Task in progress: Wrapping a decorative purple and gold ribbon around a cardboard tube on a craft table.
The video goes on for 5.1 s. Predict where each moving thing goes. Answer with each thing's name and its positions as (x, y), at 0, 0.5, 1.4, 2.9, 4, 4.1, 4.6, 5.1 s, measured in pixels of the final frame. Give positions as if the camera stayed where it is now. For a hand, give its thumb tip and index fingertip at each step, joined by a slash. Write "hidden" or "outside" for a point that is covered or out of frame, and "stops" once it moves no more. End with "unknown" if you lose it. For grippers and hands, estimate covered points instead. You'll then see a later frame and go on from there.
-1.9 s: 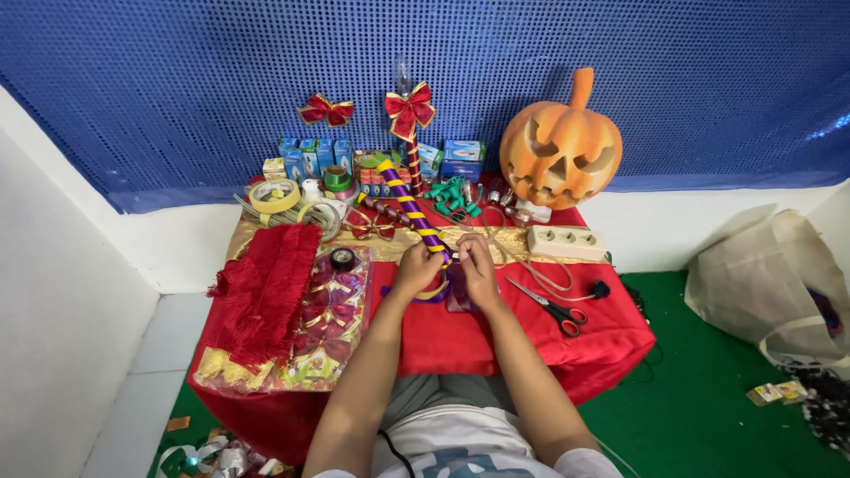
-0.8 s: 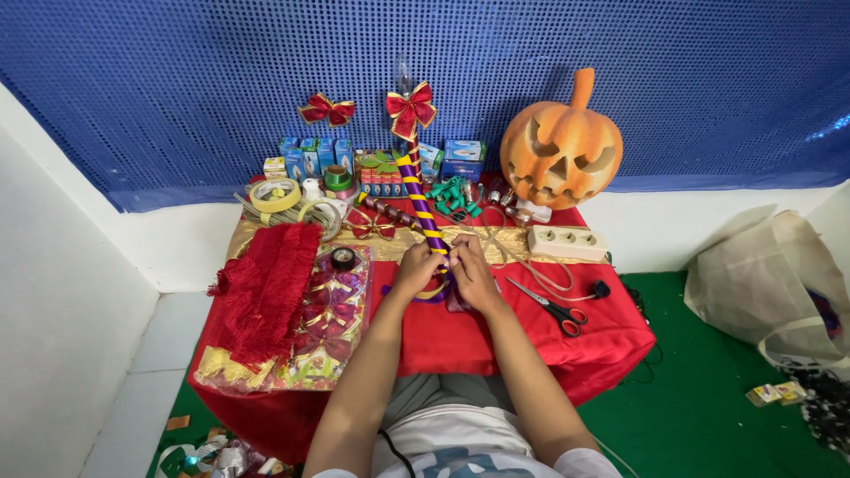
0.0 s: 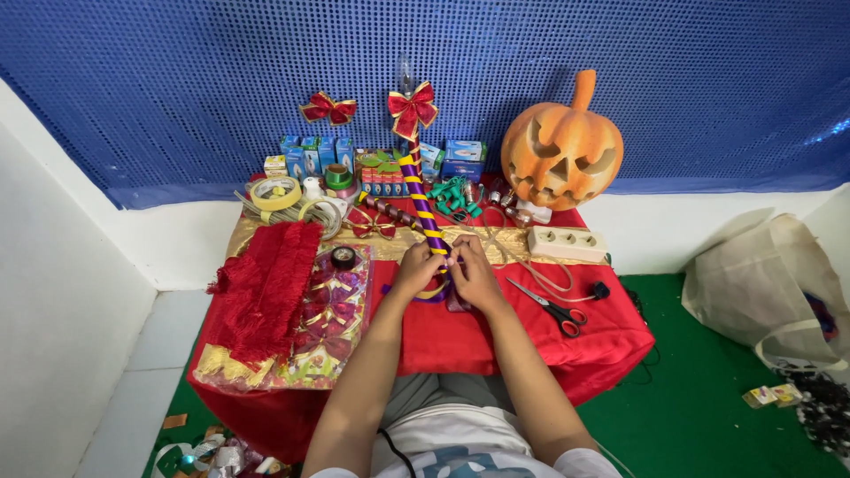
purple and gold striped tube: (421, 212) (417, 210) (418, 213) (419, 214) (405, 253) (407, 254) (413, 261) (415, 263)
shiny pink ribbon: (457, 299) (457, 299) (457, 299) (457, 299) (463, 284) (463, 285) (470, 283) (529, 295)
left hand: (444, 260)/(443, 257) (450, 259)/(447, 256) (457, 260)/(455, 252) (458, 260)/(452, 254) (388, 222)/(408, 226) (394, 219)/(414, 226) (404, 226)/(424, 229) (411, 235)/(430, 236)
right hand: (449, 261)/(455, 262) (449, 259)/(452, 263) (457, 254)/(455, 263) (464, 250)/(454, 257) (490, 243)/(488, 249) (480, 252)/(481, 259) (493, 244)/(490, 241) (669, 284)/(683, 274)

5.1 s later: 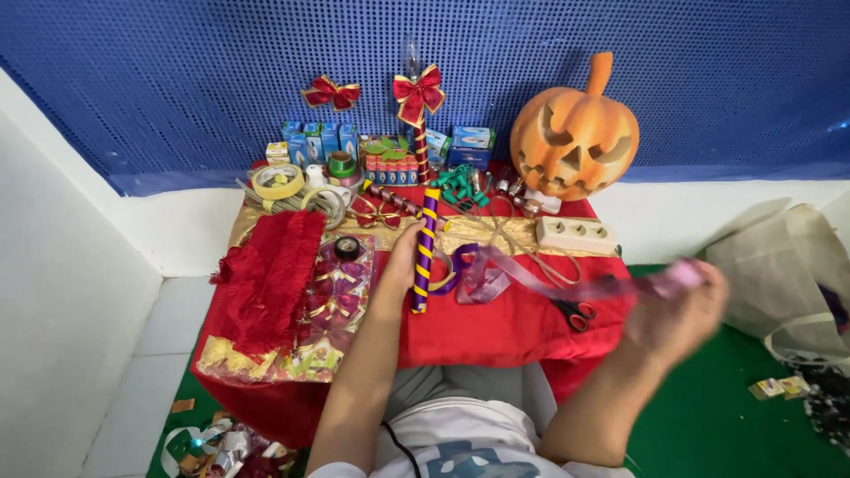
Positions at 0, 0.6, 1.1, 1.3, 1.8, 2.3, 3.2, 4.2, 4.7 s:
purple and gold striped tube: (425, 251) (430, 252) (428, 254) (428, 257) (430, 264) (431, 263) stops
shiny pink ribbon: (545, 287) (527, 346) (468, 300) (471, 300) (468, 294) stops
left hand: (422, 222)/(441, 223) (434, 221)/(436, 231) (432, 218)/(434, 220) (430, 218)/(436, 219) (445, 224)/(443, 226) (454, 228)/(438, 219) (455, 235)/(450, 205) (450, 230)/(450, 207) (448, 228)/(450, 204)
right hand: (689, 277)/(705, 267) (641, 265)/(648, 264) (473, 210)/(474, 211) (473, 208)/(474, 209) (469, 206)/(468, 211) (464, 208)/(464, 216) (457, 213)/(459, 222) stops

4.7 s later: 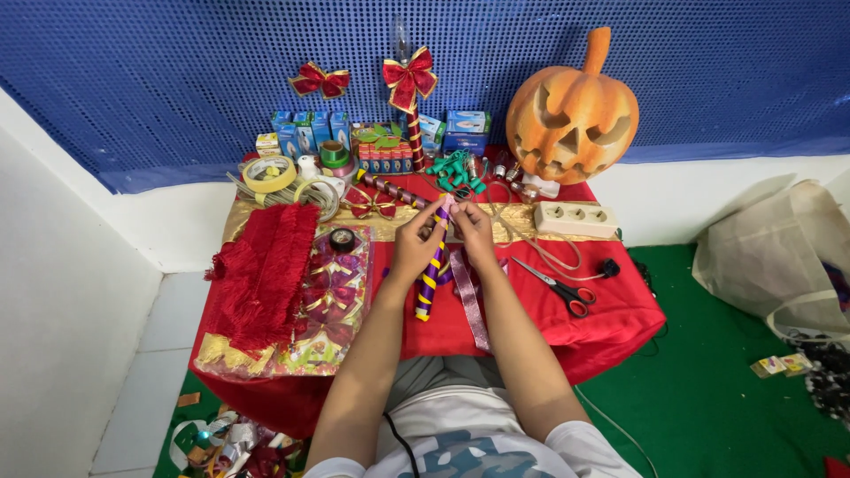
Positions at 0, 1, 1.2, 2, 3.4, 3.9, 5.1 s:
left hand: (442, 223)/(443, 198) (429, 217)/(426, 196) (427, 217)/(424, 197) (427, 215)/(426, 202) (443, 225)/(434, 203) (439, 217)/(445, 242) (438, 217)/(441, 243)
right hand: (454, 205)/(453, 218) (442, 214)/(443, 221) (441, 214)/(441, 221) (448, 213)/(446, 219) (448, 210)/(444, 205) (447, 210)/(441, 202) (445, 213)/(437, 203)

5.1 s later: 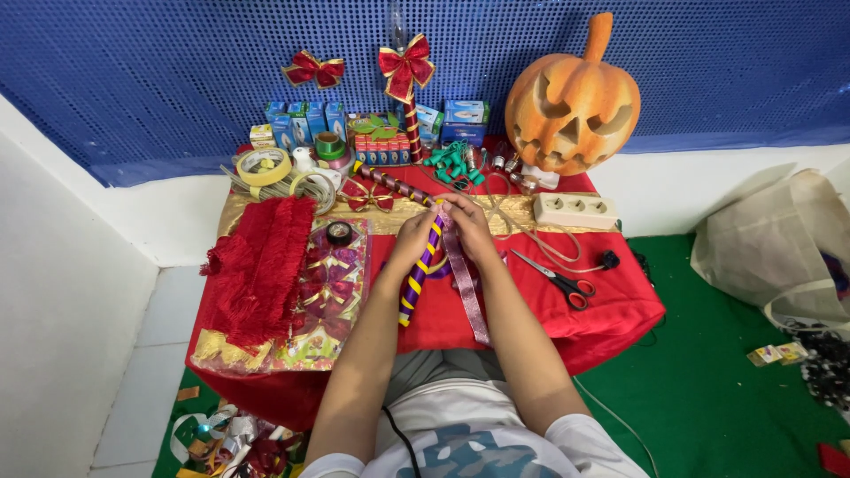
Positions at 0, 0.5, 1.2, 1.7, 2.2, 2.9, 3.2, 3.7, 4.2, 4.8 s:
purple and gold striped tube: (422, 264) (422, 265) (400, 258) (402, 255) (399, 258) (393, 254) (402, 261) (399, 264) (408, 267) (407, 269)
shiny pink ribbon: (461, 276) (462, 277) (450, 269) (440, 274) (443, 277) (422, 283) (427, 293) (429, 299) (434, 302) (434, 304)
yellow tape roll: (434, 259) (434, 259) (425, 257) (447, 215) (444, 226) (424, 213) (438, 217) (437, 214) (442, 220) (441, 223)
left hand: (435, 207)/(439, 233) (438, 208)/(440, 233) (392, 194)/(412, 223) (392, 193)/(404, 216) (404, 185)/(418, 204) (370, 187)/(383, 185) (394, 200)/(407, 212) (402, 199)/(410, 217) (418, 207)/(423, 235) (421, 209)/(426, 235)
right hand: (443, 203)/(435, 192) (442, 201)/(435, 193) (428, 236)/(429, 226) (450, 208)/(450, 204) (446, 220)/(445, 221) (438, 226)/(437, 214) (441, 215)/(442, 211) (441, 226)/(437, 211) (452, 213)/(448, 215) (447, 214)/(446, 219)

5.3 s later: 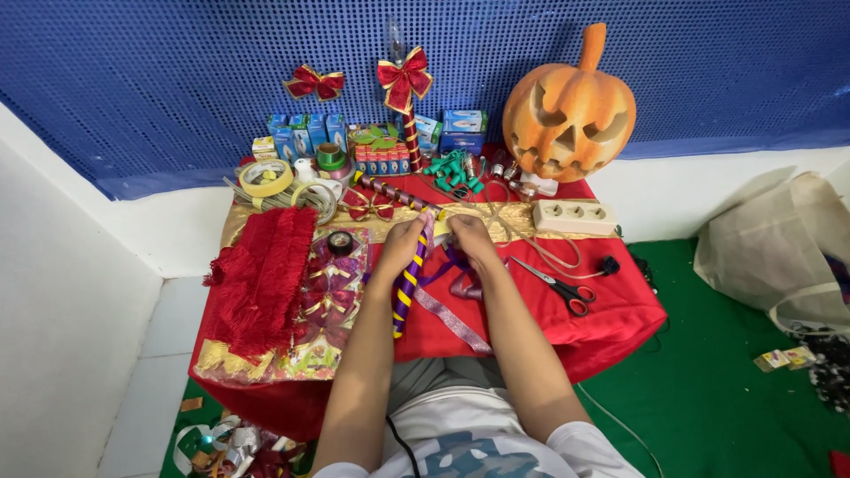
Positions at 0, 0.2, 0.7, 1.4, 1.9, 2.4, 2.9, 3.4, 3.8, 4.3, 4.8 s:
shiny pink ribbon: (437, 309) (436, 309) (435, 308) (434, 310) (463, 311) (481, 292) stops
yellow tape roll: (444, 230) (445, 230) (447, 231) (445, 232) (439, 233) hidden hidden hidden hidden (430, 247) (430, 247)
right hand: (448, 223)/(444, 225) (451, 220)/(447, 223) (453, 218)/(454, 223) (453, 221)/(459, 224) (525, 237)/(525, 235) (583, 316)/(583, 304) (546, 358)/(560, 335) (532, 349)/(539, 340) (543, 346)/(541, 347) (529, 329)/(543, 337) (550, 252)/(554, 252)

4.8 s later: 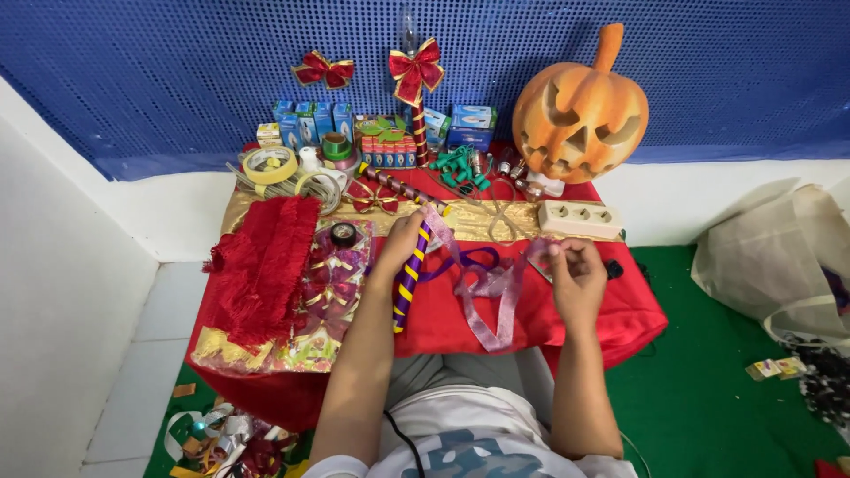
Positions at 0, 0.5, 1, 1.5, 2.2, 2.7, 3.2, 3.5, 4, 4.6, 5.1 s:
shiny pink ribbon: (485, 285) (482, 285) (481, 285) (483, 286) (478, 284) (470, 285) stops
yellow tape roll: (434, 238) (434, 237) (438, 220) (440, 215) hidden hidden hidden hidden hidden hidden hidden
black-handled scissors: (547, 276) (547, 276) (564, 291) (561, 295) (504, 244) (493, 260) stops
left hand: (425, 210)/(428, 236) (425, 212)/(428, 237) (409, 205)/(418, 223) (409, 200)/(417, 223) (423, 206)/(425, 232) (425, 206)/(428, 233) (433, 211)/(434, 236) stops
right hand: (555, 247)/(559, 247) (535, 264)/(539, 260) (581, 315)/(585, 304) (571, 317)/(574, 302) (502, 262)/(498, 246) (498, 273)/(483, 272) (490, 281)/(481, 280) stops

